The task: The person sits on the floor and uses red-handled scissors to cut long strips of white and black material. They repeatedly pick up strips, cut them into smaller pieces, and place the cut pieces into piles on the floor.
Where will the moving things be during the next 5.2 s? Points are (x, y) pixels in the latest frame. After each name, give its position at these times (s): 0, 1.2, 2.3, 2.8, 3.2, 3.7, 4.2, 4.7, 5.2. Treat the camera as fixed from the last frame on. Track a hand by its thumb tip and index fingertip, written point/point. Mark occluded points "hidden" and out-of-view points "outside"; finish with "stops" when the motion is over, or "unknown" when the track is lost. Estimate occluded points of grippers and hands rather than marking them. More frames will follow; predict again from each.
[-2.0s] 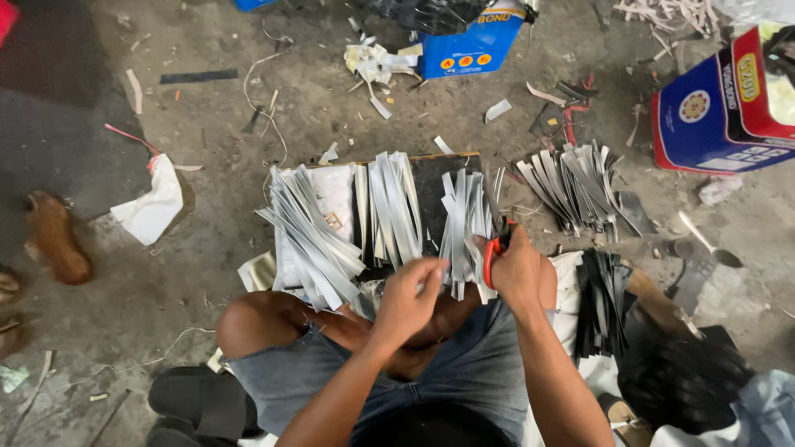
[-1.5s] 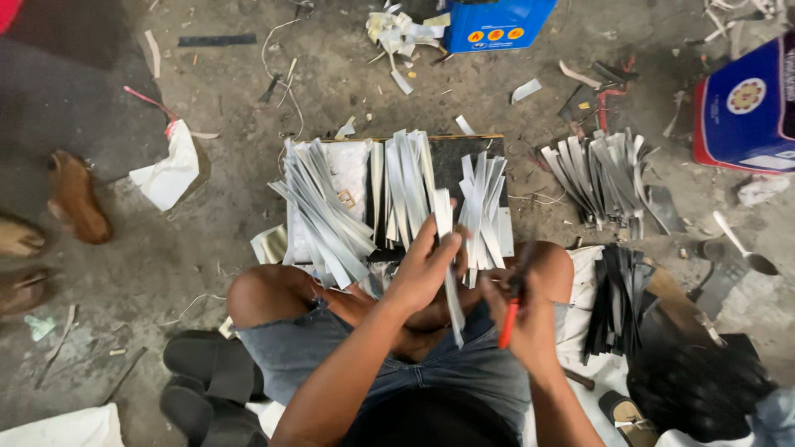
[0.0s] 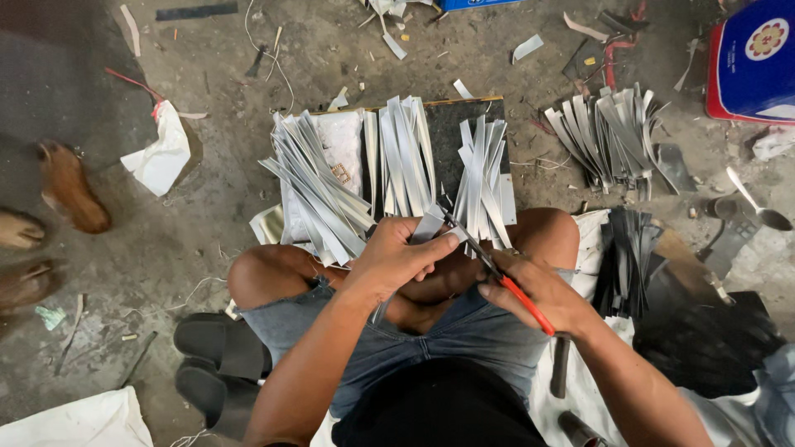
red-handled scissors: (493, 269) (493, 257) (489, 261) (491, 264) (493, 254) (456, 160) (489, 261) (490, 266) (514, 239)
white strip: hidden (436, 279) (423, 244) (426, 243) (412, 267) (372, 259) (422, 234) (429, 238) (400, 222)
left hand: (455, 239)/(452, 245) (439, 238)/(452, 233) (449, 233)/(449, 239) (450, 237)/(450, 240) (432, 223)/(442, 223) (372, 224)/(354, 186) (435, 225)/(445, 236) (447, 237)/(454, 249) (412, 160)/(423, 168)
right hand: (483, 291)/(486, 276) (454, 275)/(463, 266) (478, 279)/(485, 269) (484, 281)/(489, 269) (465, 274)/(472, 257) (436, 178)/(457, 178) (475, 280)/(482, 268) (479, 283)/(486, 271) (500, 237)/(520, 231)

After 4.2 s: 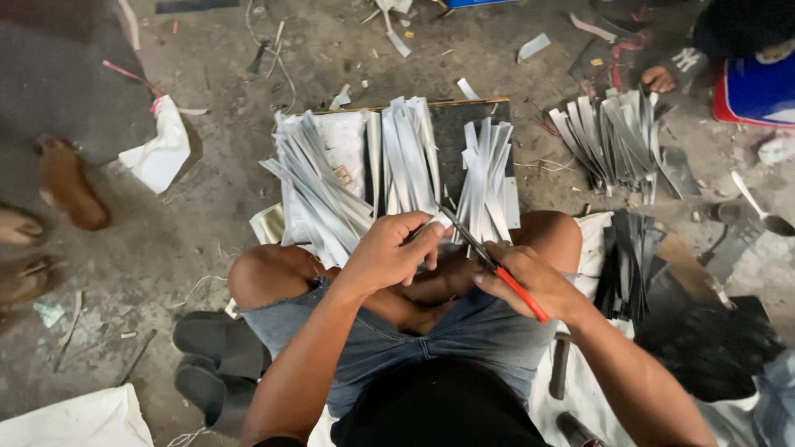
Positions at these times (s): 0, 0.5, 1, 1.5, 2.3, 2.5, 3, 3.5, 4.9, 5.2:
red-handled scissors: (492, 262) (494, 266) (517, 240) (513, 215) (552, 291) (545, 281) (538, 283) (538, 275) (498, 304) (516, 272)
white strip: (425, 233) (432, 238) (403, 221) hidden hidden hidden hidden hidden hidden hidden
white strip: hidden hidden hidden hidden (478, 184) (472, 186) (464, 185) (467, 183) (441, 270) (424, 247)
left hand: (439, 225)/(448, 236) (450, 237)/(457, 249) (416, 159)/(427, 167) (458, 224)/(459, 207) (489, 149)/(481, 138) (481, 156)/(473, 151) (479, 155)/(465, 140) (480, 153)/(471, 133) (464, 273)/(465, 269) (444, 220)/(451, 211)
right hand: (478, 280)/(485, 269) (481, 283)/(489, 272) (504, 237)/(525, 231) (489, 214)/(516, 211) (526, 288)/(534, 299) (520, 280)/(533, 286) (516, 281)/(524, 281) (515, 277)/(522, 279) (491, 317)/(497, 308) (507, 281)/(511, 276)

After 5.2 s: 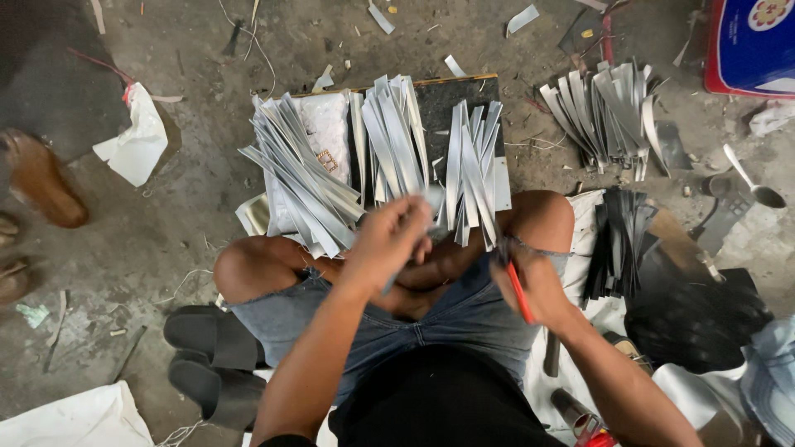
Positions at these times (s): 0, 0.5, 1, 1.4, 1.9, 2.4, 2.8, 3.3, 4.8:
red-handled scissors: (507, 258) (507, 203) (502, 261) (497, 270) (492, 269) (501, 205) (503, 197) (506, 268) (484, 209)
white strip: hidden (483, 209) (442, 221) (440, 236) (430, 242) (404, 156) hidden hidden hidden
white strip: hidden hidden hidden hidden hidden hidden (476, 191) (445, 209) hidden
left hand: (429, 210)/(437, 199) (443, 183)/(439, 165) (460, 217)/(458, 217) (457, 237)/(457, 235) (449, 232)/(450, 239) (410, 152)/(403, 126) (445, 197)/(445, 181) (457, 200)/(470, 205) (395, 126)/(356, 94)
right hand: (498, 268)/(501, 263) (490, 205)/(512, 200) (482, 271)/(483, 269) (485, 289)/(490, 284) (486, 287)/(492, 286) (486, 210)/(512, 198) (479, 199)/(507, 198) (483, 271)/(482, 274) (477, 214)/(500, 206)

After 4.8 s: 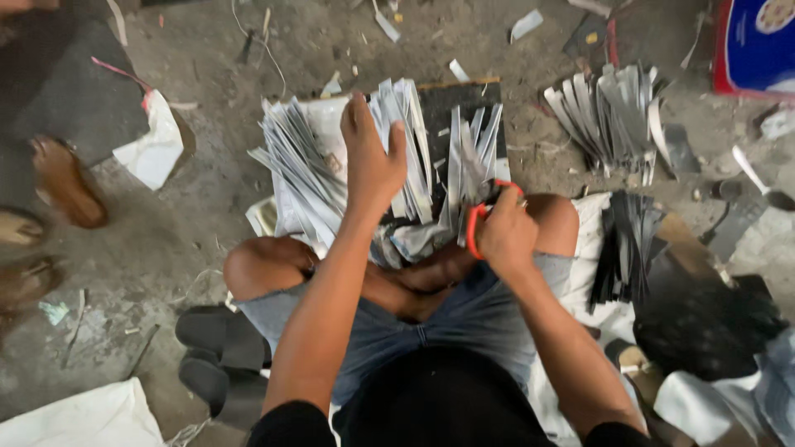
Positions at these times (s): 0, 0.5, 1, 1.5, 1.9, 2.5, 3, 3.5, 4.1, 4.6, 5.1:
red-handled scissors: (487, 202) (527, 233) (502, 263) (500, 273) (499, 255) (477, 150) (503, 265) (496, 270) (520, 244) (512, 239) (539, 254)
white strip: hidden (468, 220) (443, 233) (444, 243) (413, 240) hidden hidden hidden hidden hidden hidden
white strip: hidden (448, 154) (448, 154) (448, 154) (448, 154) (450, 168) (443, 221) (447, 237) (417, 196) hidden hidden
white strip: hidden hidden hidden hidden hidden hidden hidden hidden (468, 159) (456, 155) (454, 145)
left hand: (396, 120)/(357, 89) (461, 184)/(469, 174) (458, 235)/(461, 239) (460, 247)/(463, 252) (439, 224)/(447, 228) (427, 177)/(420, 157) (454, 224)/(455, 220) (457, 243)/(455, 235) (415, 153)/(416, 139) (478, 119)/(464, 110) (470, 100)/(459, 105)
right hand: (480, 208)/(503, 199) (483, 238)/(505, 238) (491, 281)/(495, 272) (491, 292)/(498, 281) (491, 261)/(503, 255) (450, 159)/(475, 149) (485, 276)/(489, 274) (484, 288)/(488, 280) (508, 250)/(520, 249) (497, 243)/(512, 245) (518, 255)/(525, 265)

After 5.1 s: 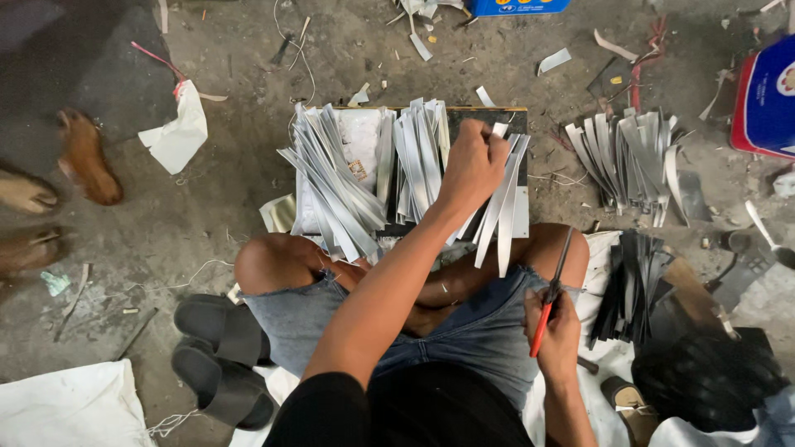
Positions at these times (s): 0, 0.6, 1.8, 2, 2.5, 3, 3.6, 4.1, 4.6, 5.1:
red-handled scissors: (550, 296) (504, 317) (534, 242) (555, 270) (557, 296) (527, 302) (540, 290) (560, 287) (534, 305) (541, 300)
white strip: (479, 178) (450, 276) hidden hidden hidden hidden hidden hidden hidden hidden
white strip: hidden (494, 190) (494, 171) (491, 183) (473, 235) (465, 261) (431, 272) hidden hidden hidden
wide white strip with cream underside: (507, 216) (507, 216) (507, 216) (507, 216) (507, 216) (507, 216) (507, 216) (528, 237) (482, 268) (480, 286)
left hand: (502, 137)/(490, 140) (465, 280)/(465, 275) (491, 170)/(492, 149) (513, 154)/(507, 128) (509, 210)/(506, 203) (484, 271)/(473, 274) (470, 248)/(465, 254) (504, 230)/(499, 212) (491, 233)/(500, 231) (493, 250)/(492, 247)
right hand: (529, 294)/(535, 304) (489, 330)/(490, 318) (515, 238)/(542, 246) (532, 266)/(552, 278) (530, 292)/(533, 299) (508, 316)/(517, 301) (523, 294)/(529, 298) (518, 283)/(535, 289) (508, 299)/(507, 303) (513, 288)/(507, 296)

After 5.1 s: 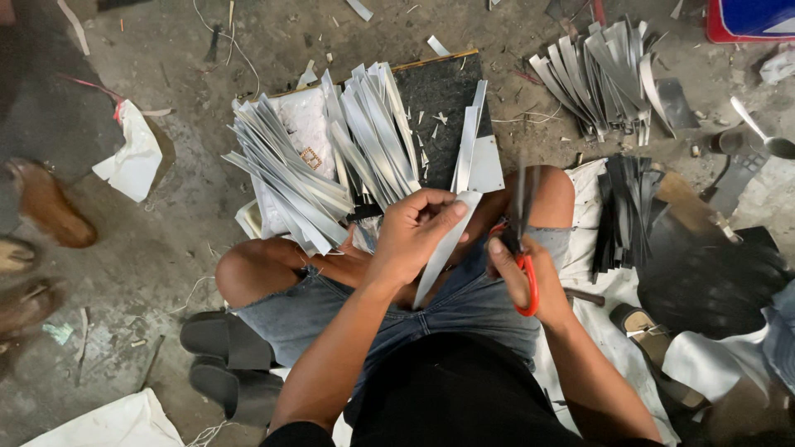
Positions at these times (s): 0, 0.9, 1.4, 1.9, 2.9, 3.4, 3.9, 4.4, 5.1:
red-handled scissors: (518, 248) (544, 262) (529, 265) (529, 257) stops
wide white strip with cream underside: (446, 248) (426, 233) (423, 231) (443, 195) (456, 186) (456, 183) (445, 217) (430, 218) (431, 213)
left hand: (461, 208)/(461, 205) (405, 183)/(411, 185) (372, 158)/(405, 170) (453, 220)/(463, 208) (474, 251)/(472, 225) (473, 258)/(473, 230) (466, 260)/(463, 256) (455, 266)/(451, 262) (458, 262)/(453, 261)
right hand: (492, 242)/(489, 251) (523, 272)/(557, 256) (527, 291)/(549, 273) (488, 260)/(492, 247) (486, 247)/(491, 233) (481, 251)/(486, 231) (488, 264)/(488, 244) (471, 268)/(475, 254) (471, 266)/(475, 251)

